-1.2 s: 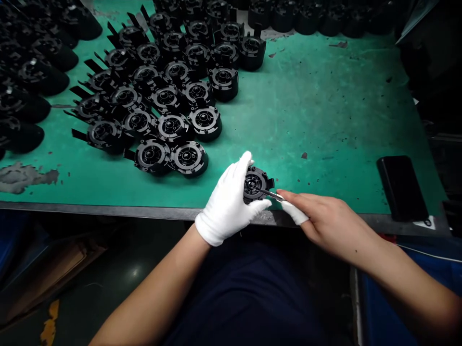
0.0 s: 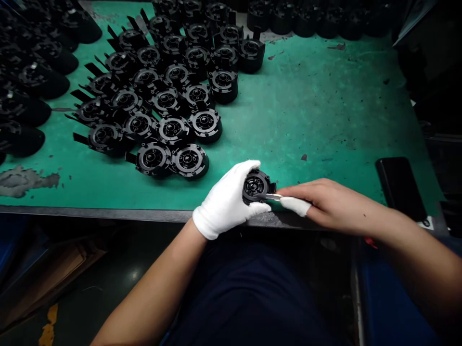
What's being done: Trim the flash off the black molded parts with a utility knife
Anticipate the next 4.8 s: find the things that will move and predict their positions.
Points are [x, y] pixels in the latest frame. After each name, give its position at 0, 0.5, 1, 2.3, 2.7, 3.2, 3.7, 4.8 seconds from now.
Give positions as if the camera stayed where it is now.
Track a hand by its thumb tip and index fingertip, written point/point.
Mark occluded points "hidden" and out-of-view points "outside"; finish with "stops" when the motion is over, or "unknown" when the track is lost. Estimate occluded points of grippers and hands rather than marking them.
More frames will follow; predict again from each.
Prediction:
utility knife: [277, 197] [251, 237] [256, 236] [268, 178] [272, 167] [279, 206] [289, 226] [265, 233]
round black molded part: [256, 187] [247, 186] [245, 187] [240, 175] [240, 174] [249, 210] [252, 218] [263, 222]
left hand: [272, 208]/[259, 164] [261, 200]/[239, 166] [264, 199]/[238, 171] [259, 186]/[233, 151] [258, 186]/[234, 150] [241, 181]/[243, 162] [263, 224]/[247, 199] [254, 226]/[255, 214]
right hand: [297, 209]/[273, 204] [254, 257]/[241, 250] [266, 231]/[258, 245] [288, 182]/[271, 173] [295, 170]/[281, 160] [259, 229]/[254, 194] [279, 234]/[267, 229] [271, 235]/[265, 250]

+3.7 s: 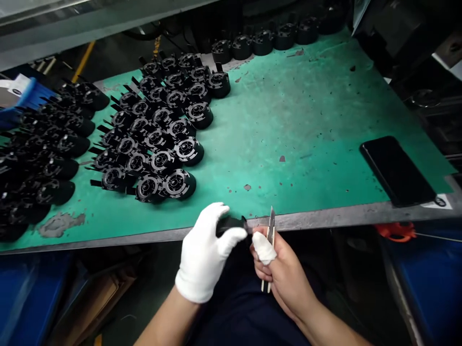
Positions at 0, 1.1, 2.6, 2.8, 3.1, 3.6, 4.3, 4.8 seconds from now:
utility knife: [271, 231] [256, 240] [255, 237] [265, 238] [268, 245] [271, 241] [262, 234] [263, 229]
round black molded part: [231, 229] [244, 230] hidden [244, 231] [243, 232] [239, 256] [240, 258] [218, 243]
left hand: [239, 232]/[227, 211] [233, 236]/[237, 224] unknown
right hand: [259, 240]/[253, 236] [260, 242]/[258, 259] [259, 237]/[258, 255] [263, 241]/[258, 253] [247, 253]/[251, 234] [252, 252]/[249, 227] [245, 246]/[240, 230] [255, 244]/[246, 234]

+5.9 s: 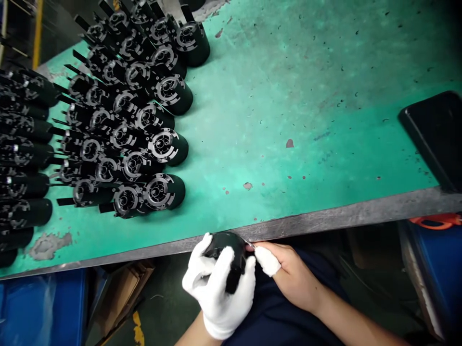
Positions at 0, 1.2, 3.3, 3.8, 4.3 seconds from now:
utility knife: [253, 246] [257, 245] hidden outside [260, 93]
round black molded part: [227, 258] [228, 260] hidden [177, 118] [177, 118]
round black molded part: [193, 3] [193, 3] [193, 3] [185, 11] [249, 139]
left hand: [240, 256]/[236, 251] [242, 257]/[243, 260] [171, 140]/[147, 83] unknown

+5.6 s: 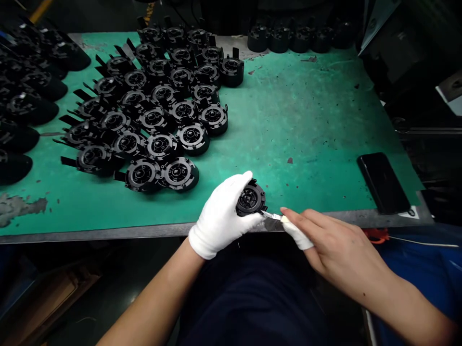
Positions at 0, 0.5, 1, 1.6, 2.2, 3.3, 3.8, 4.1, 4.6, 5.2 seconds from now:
utility knife: [278, 218] [299, 189] [289, 182] [326, 159] [277, 171] [273, 196] [273, 196] stops
round black molded part: [250, 200] [255, 158] [271, 157] [275, 172] [262, 165] [267, 177] [266, 178] [266, 178] [263, 175] [265, 183]
left hand: [263, 216]/[253, 175] [238, 199]/[254, 163] [263, 184]/[256, 141] [260, 198]/[266, 147] [272, 191]/[248, 154] [278, 207]/[258, 163] [281, 209]/[259, 165] [280, 210]/[259, 166] stops
right hand: [305, 229]/[286, 206] [318, 201]/[297, 187] [308, 191]/[289, 179] [342, 170]/[326, 157] [296, 173]/[278, 164] [294, 205]/[277, 192] [297, 211]/[279, 193] [302, 213]/[278, 192] [300, 210]/[277, 192] [308, 219]/[280, 193]

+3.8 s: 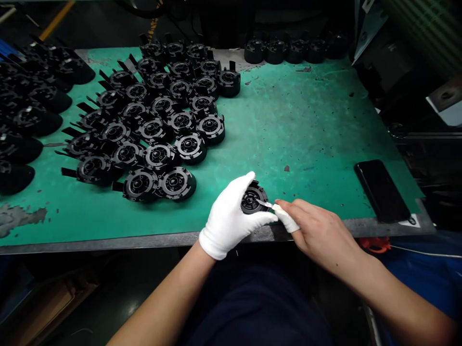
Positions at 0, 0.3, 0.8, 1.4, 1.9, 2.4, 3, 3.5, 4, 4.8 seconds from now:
utility knife: [271, 206] [272, 207] [272, 205] [273, 208] [274, 208] [274, 209] [278, 210] [278, 205] [279, 211] [274, 208]
round black molded part: [253, 200] [254, 200] [254, 200] [255, 200] [256, 201] [256, 204] [258, 206] [258, 205] [252, 210] [256, 206]
left hand: [277, 220]/[255, 175] [277, 221]/[255, 176] [278, 220]/[255, 177] [278, 221]/[257, 179] [275, 216]/[263, 177] [281, 222]/[266, 178] [279, 220]/[269, 181] [279, 218]/[268, 180] [276, 240]/[248, 174] [276, 218]/[253, 181]
right hand: [295, 221]/[277, 203] [300, 223]/[275, 201] [298, 220]/[275, 201] [306, 230]/[277, 203] [302, 226]/[277, 202] [302, 230]/[278, 204] [299, 222]/[280, 208] [302, 222]/[282, 202] [297, 220]/[282, 212] [295, 218]/[281, 205]

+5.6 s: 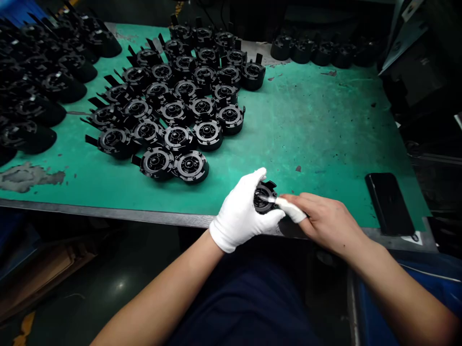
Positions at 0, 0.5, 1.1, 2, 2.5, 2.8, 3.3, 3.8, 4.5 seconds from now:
utility knife: [275, 200] [277, 204] [279, 210] [281, 209] [284, 198] [285, 203] [283, 208] [278, 184] [282, 212]
left hand: [283, 214]/[265, 173] [286, 215]/[263, 172] [286, 215]/[264, 172] [286, 217]/[266, 173] [283, 218]/[263, 176] [282, 217]/[263, 177] [280, 217]/[261, 176] [267, 221]/[244, 188] [279, 216]/[261, 177]
right hand: [290, 209]/[279, 199] [303, 216]/[284, 199] [294, 222]/[285, 222] [313, 225]/[300, 228] [302, 205]/[293, 202] [308, 213]/[298, 213] [309, 231]/[292, 226] [282, 201]/[275, 190] [306, 228]/[283, 210]

